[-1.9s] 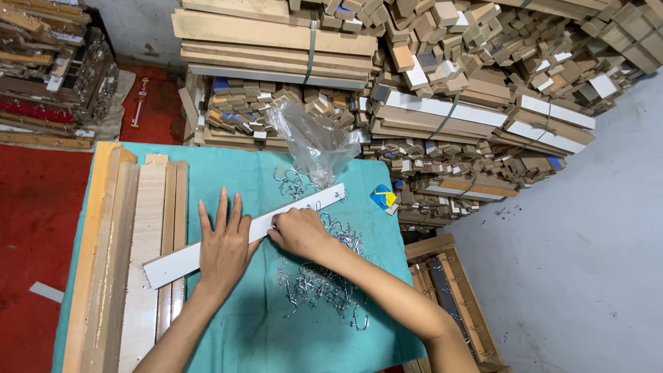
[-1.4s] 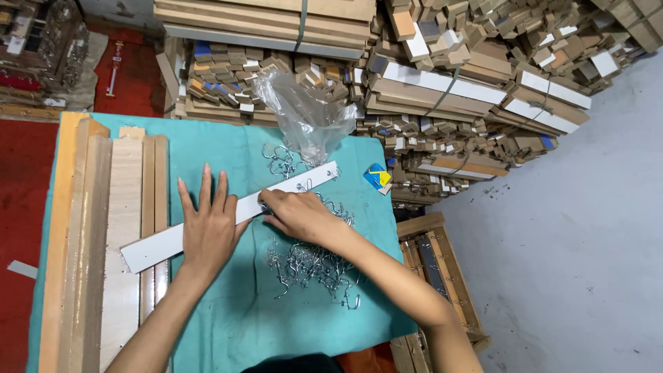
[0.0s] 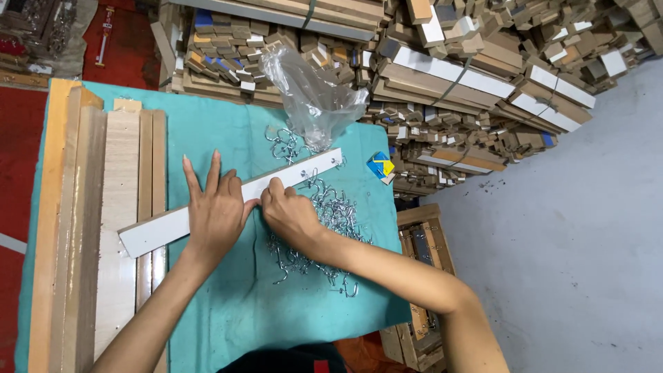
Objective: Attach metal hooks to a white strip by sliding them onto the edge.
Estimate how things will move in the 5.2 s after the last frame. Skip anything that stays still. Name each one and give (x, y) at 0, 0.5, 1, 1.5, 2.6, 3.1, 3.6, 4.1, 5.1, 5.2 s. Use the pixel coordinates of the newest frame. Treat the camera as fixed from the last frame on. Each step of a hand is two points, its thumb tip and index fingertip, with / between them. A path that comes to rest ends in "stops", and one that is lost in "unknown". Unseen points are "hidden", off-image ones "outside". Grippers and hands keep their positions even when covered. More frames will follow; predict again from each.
white-faced wooden strip: (232, 200) (232, 200) (234, 201) (235, 200) (243, 209) (243, 208) (239, 208) (239, 213) (232, 205) (230, 204)
metal screw hook: hidden (269, 198) (270, 199) (273, 195) (278, 215) (278, 213) (274, 216) (269, 221) (269, 219) (269, 213)
left hand: (261, 197)/(237, 182) (264, 198)/(238, 182) (264, 192)/(239, 183) (262, 189)/(239, 189) (257, 213)/(263, 195) (262, 210)/(259, 197) (252, 198)/(255, 193) (250, 199)/(255, 195) (263, 204)/(245, 193) (261, 198)/(242, 191)
right hand: (266, 198)/(274, 193) (268, 206)/(274, 219) (274, 210)/(282, 223) (277, 195)/(290, 212) (281, 234)/(283, 230) (284, 227)/(288, 231) (272, 229)/(279, 188) (261, 232)/(272, 191) (266, 233)/(266, 186) (271, 228)/(270, 194)

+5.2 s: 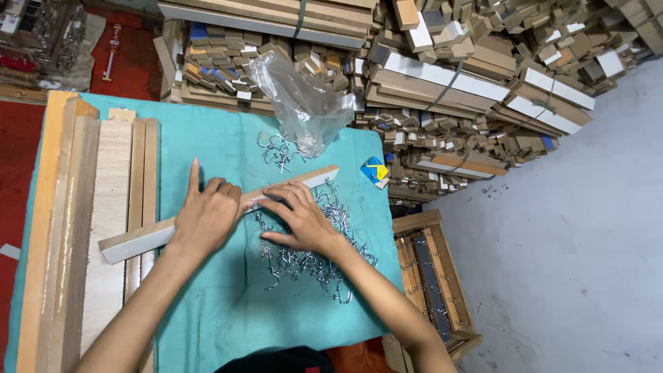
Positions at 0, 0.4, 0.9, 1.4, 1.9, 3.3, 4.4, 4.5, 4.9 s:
metal screw hook: (260, 220) (259, 212) (260, 211) hidden hidden (279, 206) (260, 214) stops
left hand: (252, 205)/(234, 198) (250, 197)/(230, 198) (246, 209)/(241, 203) (248, 210)/(244, 202) (248, 212)/(245, 200) (248, 213)/(245, 201) (249, 213)/(245, 199) (249, 214)/(241, 198) (250, 219)/(240, 197)
right hand: (261, 234)/(260, 201) (260, 223)/(261, 213) (260, 215)/(266, 211) (258, 215)/(264, 218) (263, 217)/(265, 221) (278, 195)/(264, 208) (263, 216)/(264, 214) stops

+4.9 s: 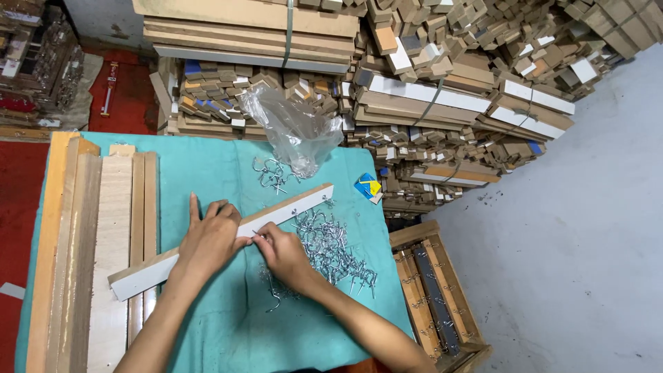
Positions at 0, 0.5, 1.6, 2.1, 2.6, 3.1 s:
left hand: (246, 241)/(236, 220) (246, 242)/(238, 221) (238, 239)/(242, 218) stops

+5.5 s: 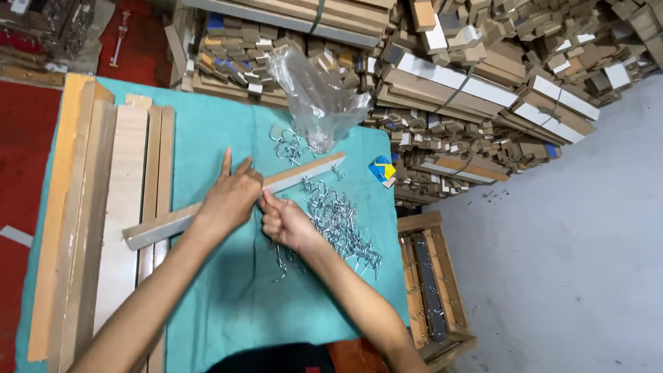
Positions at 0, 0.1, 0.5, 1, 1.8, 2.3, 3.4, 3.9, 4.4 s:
white-faced wooden strip: (235, 198) (233, 199) (236, 200) (238, 200) (243, 206) (251, 197) (247, 200) (245, 201) (245, 194)
metal screw hook: hidden (263, 198) (267, 199) (267, 202) (269, 205) (277, 199) (273, 202) (273, 199) hidden
right hand: (262, 193)/(264, 203) (257, 199)/(264, 201) (260, 199)/(264, 205) (262, 207)/(263, 221) (265, 209)/(270, 220) (275, 202)/(272, 215) (271, 202)/(274, 217) (272, 199)/(275, 217) (273, 193)/(278, 207)

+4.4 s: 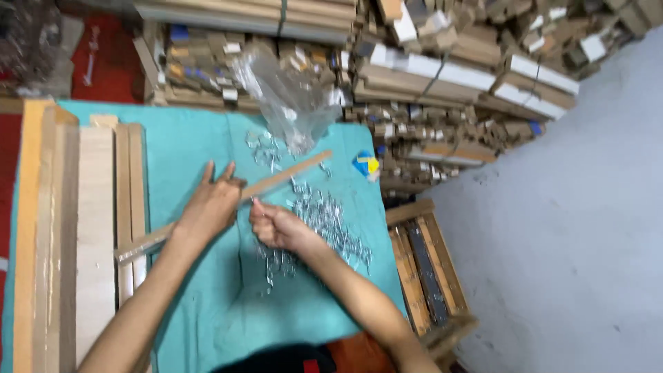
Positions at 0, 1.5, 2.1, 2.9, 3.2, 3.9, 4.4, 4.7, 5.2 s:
white-faced wooden strip: (224, 204) (229, 209) (226, 211) (227, 211) (232, 206) (239, 198) stops
metal screw hook: hidden (254, 205) (258, 214) hidden hidden hidden hidden (271, 186) (268, 184)
left hand: (230, 206)/(241, 191) (233, 208)/(236, 197) (247, 219)/(237, 195) (216, 230)/(202, 219) (222, 215)/(201, 214) (211, 224)/(199, 203) (207, 231)/(190, 213) (206, 230)/(191, 210) (211, 234)/(191, 212)
right hand: (252, 200)/(258, 214) (247, 206)/(258, 214) (281, 203)/(272, 195) (246, 217)/(236, 195) (255, 207)/(245, 189) (261, 191)/(259, 180) (262, 195)/(254, 178) (254, 209)/(249, 200) (272, 219)/(267, 211)

